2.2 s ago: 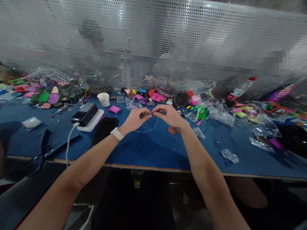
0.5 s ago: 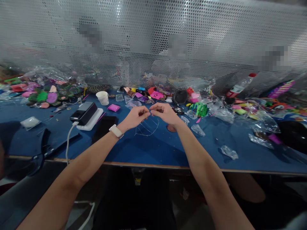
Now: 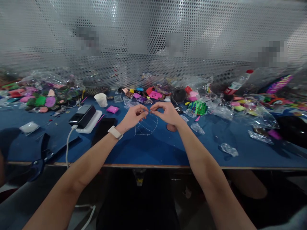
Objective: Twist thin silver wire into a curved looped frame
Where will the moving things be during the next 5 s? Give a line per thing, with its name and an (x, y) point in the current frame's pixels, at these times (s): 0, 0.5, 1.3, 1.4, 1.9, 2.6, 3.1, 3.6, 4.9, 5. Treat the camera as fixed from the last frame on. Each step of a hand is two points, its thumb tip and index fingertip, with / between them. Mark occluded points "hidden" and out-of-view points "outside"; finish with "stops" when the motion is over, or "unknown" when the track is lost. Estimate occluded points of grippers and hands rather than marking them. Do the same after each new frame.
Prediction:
silver wire looped frame: (146, 125) (145, 125) (145, 125) (144, 125) (145, 126) (146, 126) (145, 122) (145, 123) (143, 121) (143, 120)
right hand: (151, 112)/(150, 111) (152, 116)/(149, 115) (150, 115)/(149, 119) (150, 115)/(149, 119) (150, 115)/(149, 118) (150, 115)/(149, 118) (147, 110)/(150, 111) (147, 108)/(148, 109) (148, 111)/(146, 113) (148, 111)/(146, 113)

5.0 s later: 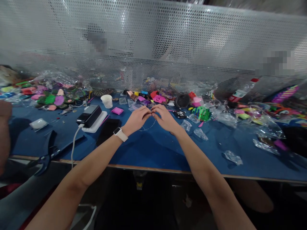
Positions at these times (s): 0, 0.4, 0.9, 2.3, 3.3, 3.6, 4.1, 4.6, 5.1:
silver wire looped frame: (147, 122) (146, 122) (146, 124) (153, 111) (155, 121) (154, 123) (154, 121) (154, 120) (156, 123)
left hand: (150, 114)/(151, 116) (151, 116)/(151, 117) (149, 114)/(150, 115) (144, 108)/(143, 105) (148, 111)/(150, 110) (149, 111)/(151, 111) (151, 112)/(153, 113) (151, 115)/(152, 116) (151, 110)/(151, 117)
right hand: (152, 113)/(150, 115) (151, 115)/(150, 118) (152, 116)/(149, 115) (163, 104)/(163, 107) (151, 113)/(151, 113) (151, 113)/(150, 114) (152, 114)/(151, 116) stops

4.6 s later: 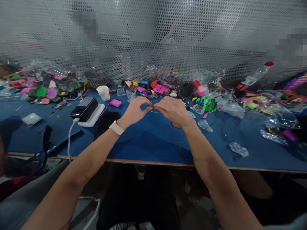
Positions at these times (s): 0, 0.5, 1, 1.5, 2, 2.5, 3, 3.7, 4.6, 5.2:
silver wire looped frame: (154, 112) (157, 116) (159, 119) (160, 121) (158, 117) (157, 115) (157, 116) (155, 113) stops
left hand: (152, 107)/(152, 108) (151, 102)/(151, 109) (151, 108)/(153, 108) (151, 108)/(154, 108) (150, 108)/(154, 105) (151, 107)/(152, 104) (151, 106)/(152, 109) (151, 111)/(151, 113) (149, 108)/(148, 109) (149, 104)/(150, 102)

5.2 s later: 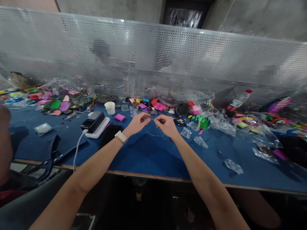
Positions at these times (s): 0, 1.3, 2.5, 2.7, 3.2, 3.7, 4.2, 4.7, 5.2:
silver wire looped frame: (154, 128) (152, 126) (152, 126) (152, 126) (151, 125) (149, 123) (149, 127) (159, 137) (159, 137)
left hand: (151, 120)/(151, 118) (152, 119)/(153, 118) (157, 127)/(155, 124) (155, 121)/(154, 125) (154, 121)/(152, 127) (150, 116)/(149, 121) (149, 115)/(149, 119) (148, 125)/(149, 124) (153, 132)/(153, 129)
right hand: (153, 121)/(155, 123) (153, 119)/(155, 118) (154, 117)/(158, 118) (153, 118)/(156, 119) (154, 119)/(155, 119) (153, 119)/(155, 121) (155, 118)/(157, 120) (158, 125)/(163, 129) (173, 123)/(171, 122)

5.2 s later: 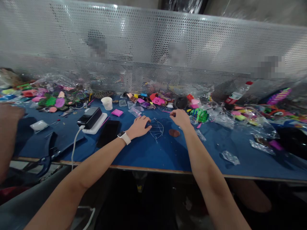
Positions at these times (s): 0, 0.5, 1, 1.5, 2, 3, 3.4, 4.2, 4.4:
left hand: (151, 126)/(151, 124) (152, 127)/(152, 125) (153, 127)/(153, 125) (153, 128)/(153, 125) (152, 121)/(152, 119) (155, 117)/(152, 123) (153, 118)/(152, 124) stops
right hand: (171, 117)/(169, 116) (165, 121)/(164, 121) (164, 120)/(162, 119) (163, 120)/(163, 120) (159, 114)/(159, 114) (153, 114)/(151, 115) (154, 116)/(152, 116) (150, 115)/(149, 112) (150, 115)/(150, 113)

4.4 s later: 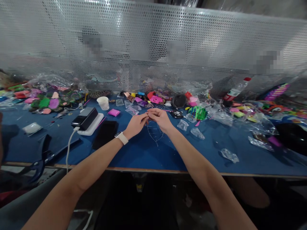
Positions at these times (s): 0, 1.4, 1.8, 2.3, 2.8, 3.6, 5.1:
left hand: (148, 117)/(149, 123) (152, 124)/(154, 123) (154, 128)/(154, 130) stops
right hand: (147, 114)/(148, 111) (171, 112)/(169, 113) (164, 111)/(163, 111) (182, 112)/(182, 112) (183, 111)/(180, 110) (189, 115)/(188, 113) (190, 116)/(190, 117)

